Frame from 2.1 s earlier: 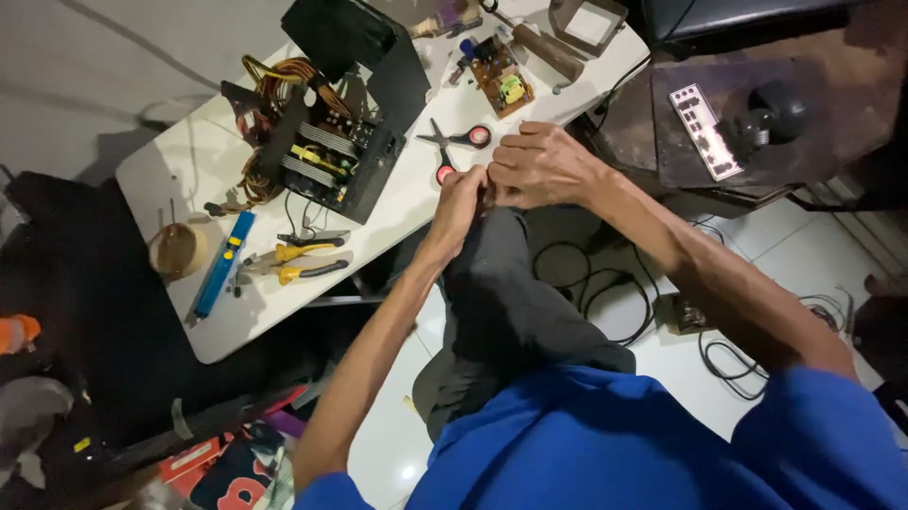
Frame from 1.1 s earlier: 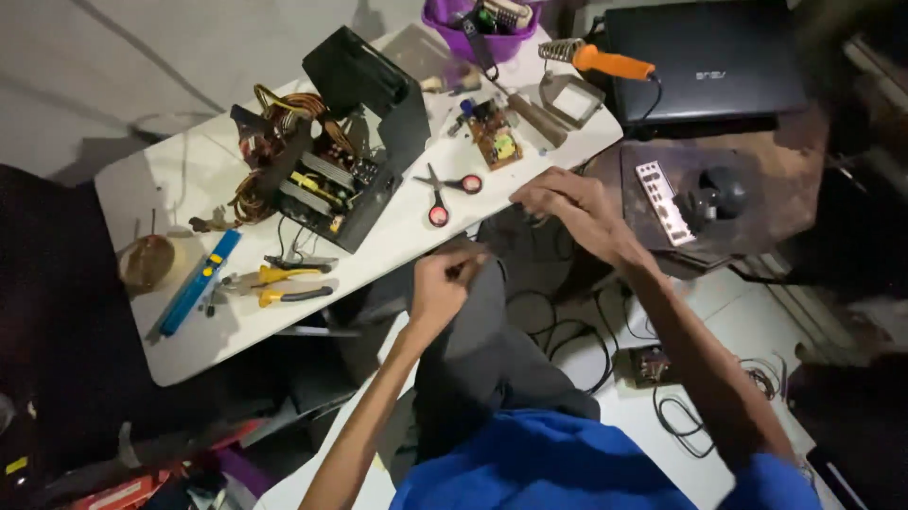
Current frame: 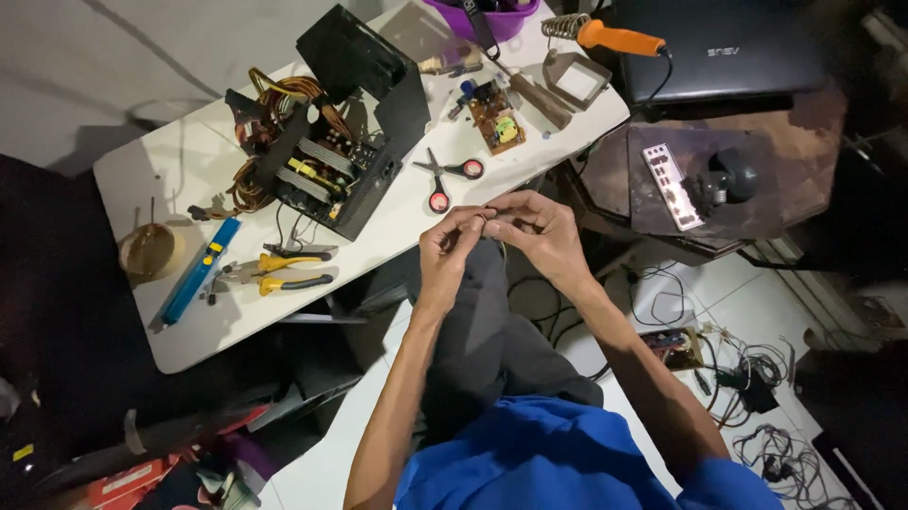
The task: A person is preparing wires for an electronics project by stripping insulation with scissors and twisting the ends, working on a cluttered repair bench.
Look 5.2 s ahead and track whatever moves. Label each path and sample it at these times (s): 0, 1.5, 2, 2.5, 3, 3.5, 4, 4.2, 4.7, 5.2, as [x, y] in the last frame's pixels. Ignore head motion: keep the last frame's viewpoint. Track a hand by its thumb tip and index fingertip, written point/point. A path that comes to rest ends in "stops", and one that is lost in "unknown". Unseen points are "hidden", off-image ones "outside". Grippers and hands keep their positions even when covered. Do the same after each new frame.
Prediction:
red and black handled scissors: [444, 174] [458, 173] [441, 214] [469, 248] [489, 256] [494, 260] [485, 266] stops
thin green and yellow wire bunch: [494, 227] [402, 204] [403, 222] stops
short thin single wire: hidden hidden hidden [486, 224] [500, 229] [489, 223] [495, 229] [497, 230] [497, 234] [501, 237]
left hand: [480, 218]/[491, 217] [403, 208]/[405, 202] [451, 218]/[468, 200] [478, 255]/[482, 268] [486, 267]/[494, 259] [490, 269]/[498, 281] [480, 269]/[488, 280] [480, 269]/[484, 281] [477, 270]/[482, 274] [476, 270]/[471, 286]
right hand: [489, 225]/[491, 204] [486, 181]/[491, 177] [462, 227]/[465, 221] [500, 214]/[492, 231] [506, 217]/[495, 236] [498, 231]/[496, 245] [498, 234]/[496, 243] [499, 235]/[496, 244] [496, 239]/[497, 249] [500, 242]/[504, 256]

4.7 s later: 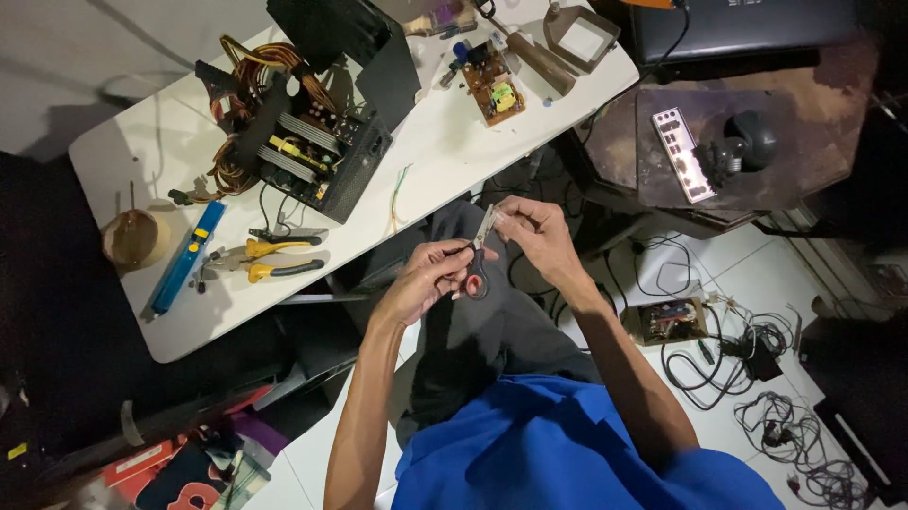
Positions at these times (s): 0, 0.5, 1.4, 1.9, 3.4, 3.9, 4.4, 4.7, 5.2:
red and black handled scissors: [477, 252] [475, 254] [475, 253] [478, 254] [452, 222] [464, 223] [472, 225] [465, 215] [466, 147]
short thin single wire: [497, 211] [500, 214] [503, 214] [503, 215] [492, 229] [495, 226] [496, 224] [482, 221] [458, 216]
left hand: [475, 250]/[480, 255] [473, 251]/[467, 268] [480, 249]/[473, 264] [475, 252]/[475, 267] [487, 239]/[476, 227] [492, 224]/[488, 236] [490, 219]/[495, 231] [482, 201]/[486, 201] [410, 192]/[394, 182]
right hand: [496, 217]/[496, 227] [499, 220]/[503, 235] [500, 219]/[511, 239] [501, 222]/[509, 238] [499, 219]/[505, 238] [495, 226]/[505, 241] [501, 224]/[500, 229] [489, 233]/[486, 232] [485, 160]/[474, 149]

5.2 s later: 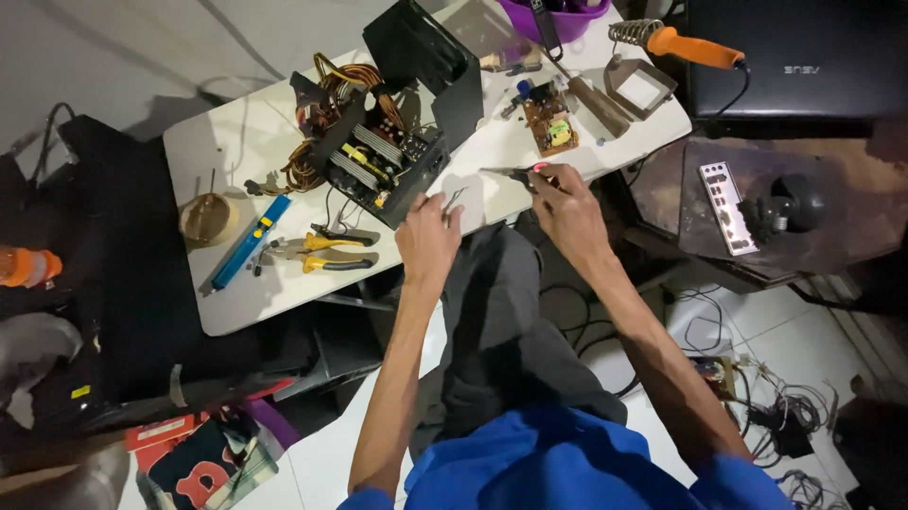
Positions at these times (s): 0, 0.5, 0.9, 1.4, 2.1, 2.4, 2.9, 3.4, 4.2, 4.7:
thin green and yellow wire bunch: [450, 203] [465, 211] [485, 227] [496, 233] [495, 232] [490, 236] [484, 247] [485, 228] stops
short thin single wire: [504, 239] [482, 232] hidden hidden hidden hidden hidden hidden hidden hidden
left hand: [458, 211]/[444, 199] [466, 211]/[469, 210] [468, 212]/[468, 204] [474, 216]/[476, 213] [485, 230]/[492, 218] [485, 231]/[489, 226] [471, 230]/[479, 222] [485, 238]/[491, 235] [479, 234]/[486, 237] [480, 237]/[487, 242]
right hand: [538, 190]/[529, 178] [492, 244]/[490, 228] [491, 247]/[491, 241] [506, 246]/[506, 242] [499, 239]/[492, 245] [495, 248]/[487, 248] [499, 253]/[501, 235] [501, 223]/[495, 221] [500, 223]/[493, 224] [497, 228]/[506, 226]

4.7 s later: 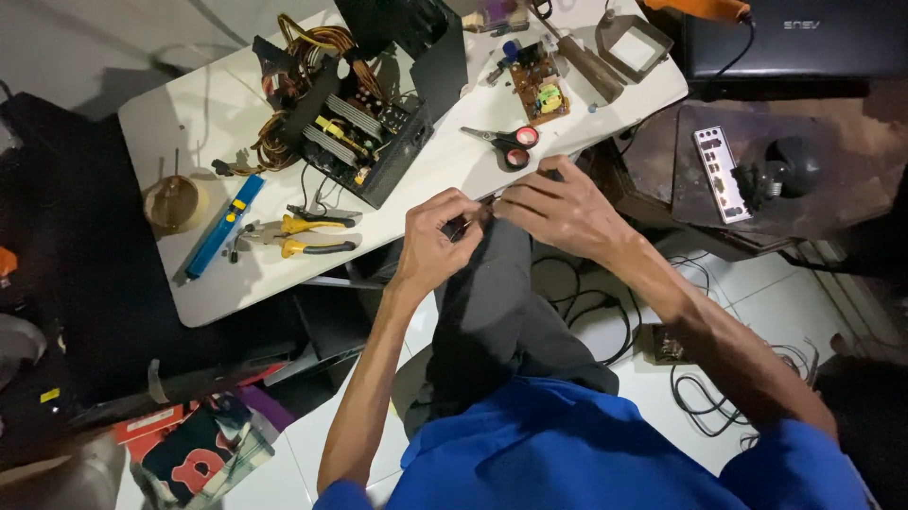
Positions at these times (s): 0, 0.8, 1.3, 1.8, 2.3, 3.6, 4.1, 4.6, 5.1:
thin green and yellow wire bunch: [482, 208] [490, 209] [489, 212] [493, 210] [496, 208] [491, 218] [493, 214] stops
left hand: [476, 215]/[483, 221] [482, 212]/[492, 219] [482, 213]/[490, 217] [487, 219]/[492, 228] [489, 213]/[496, 219] [482, 229]/[491, 237] [483, 222]/[493, 228] [482, 221]/[492, 227] [489, 216]/[497, 220]
right hand: [494, 206]/[503, 204] [504, 205]/[498, 205] [504, 201]/[508, 203] [514, 211]/[512, 193] [514, 212]/[507, 210] [510, 209]/[509, 214] [508, 210]/[513, 207] [514, 222]/[519, 203] [531, 199]/[538, 214]

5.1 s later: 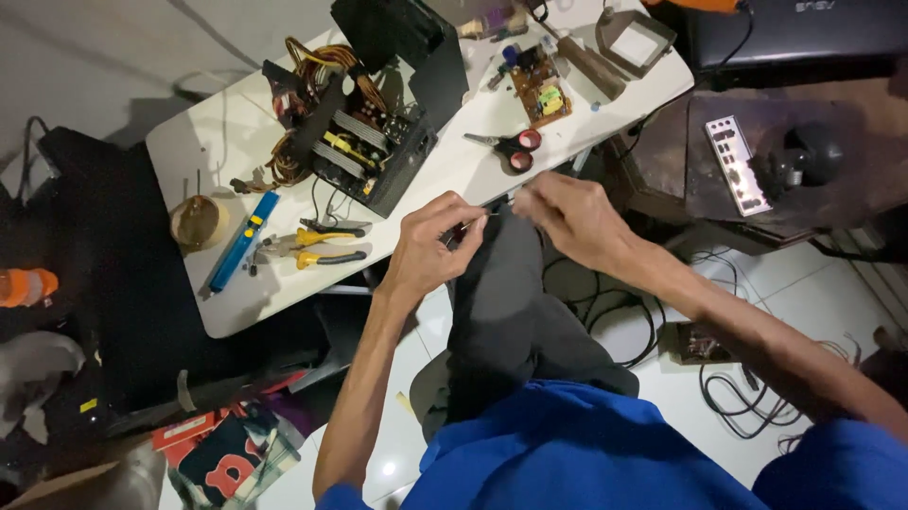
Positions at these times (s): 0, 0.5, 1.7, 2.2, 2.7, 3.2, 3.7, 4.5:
thin green and yellow wire bunch: [491, 214] [494, 202] [477, 195] [474, 200] [469, 204] [469, 210] [464, 206] [460, 211]
left hand: [480, 217]/[488, 221] [478, 212]/[487, 214] [449, 190]/[438, 174] [445, 194]/[450, 204] [449, 192]/[457, 196] [457, 210]/[446, 200] [448, 206]/[427, 188] [467, 204]/[474, 212]
right hand: [521, 198]/[530, 212] [515, 198]/[506, 221] [495, 208]/[490, 205] [496, 204]/[492, 202] [493, 210]/[489, 213] [487, 206]/[475, 211] [496, 211]/[497, 205] [491, 218]/[495, 216]

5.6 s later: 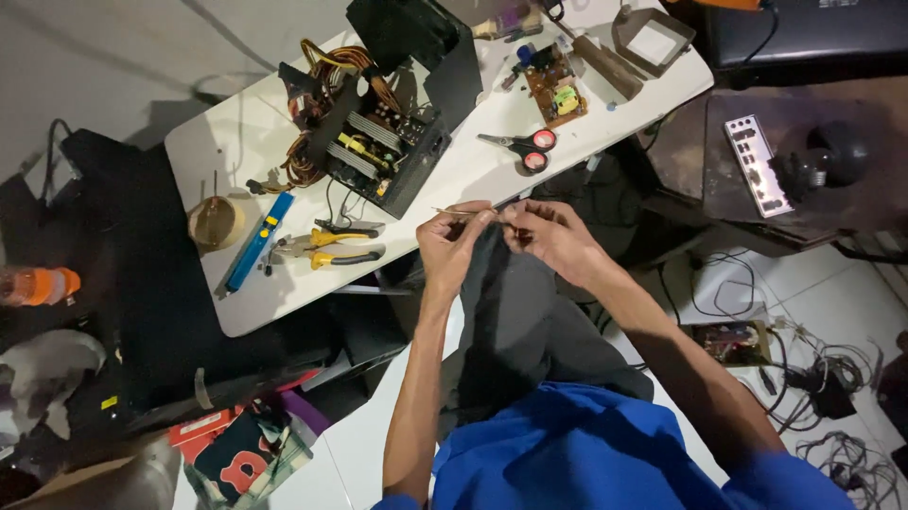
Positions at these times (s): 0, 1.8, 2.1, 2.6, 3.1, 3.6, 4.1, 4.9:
thin green and yellow wire bunch: [472, 213] [457, 219] [465, 209] [488, 201] [509, 191] [512, 191] [493, 191] [463, 189]
left hand: [487, 212]/[485, 205] [471, 221]/[472, 229] [483, 210]/[483, 219] [481, 202]/[485, 202] [498, 179]/[508, 168] [496, 165]/[507, 153] [478, 172]/[482, 149] [461, 178]/[473, 170]
right hand: [506, 209]/[513, 225] outside [785, 355]/[677, 395] [517, 199]/[515, 187] [528, 201]/[524, 203] [527, 199]/[524, 201] [509, 207]/[507, 208] [541, 181]/[536, 157]

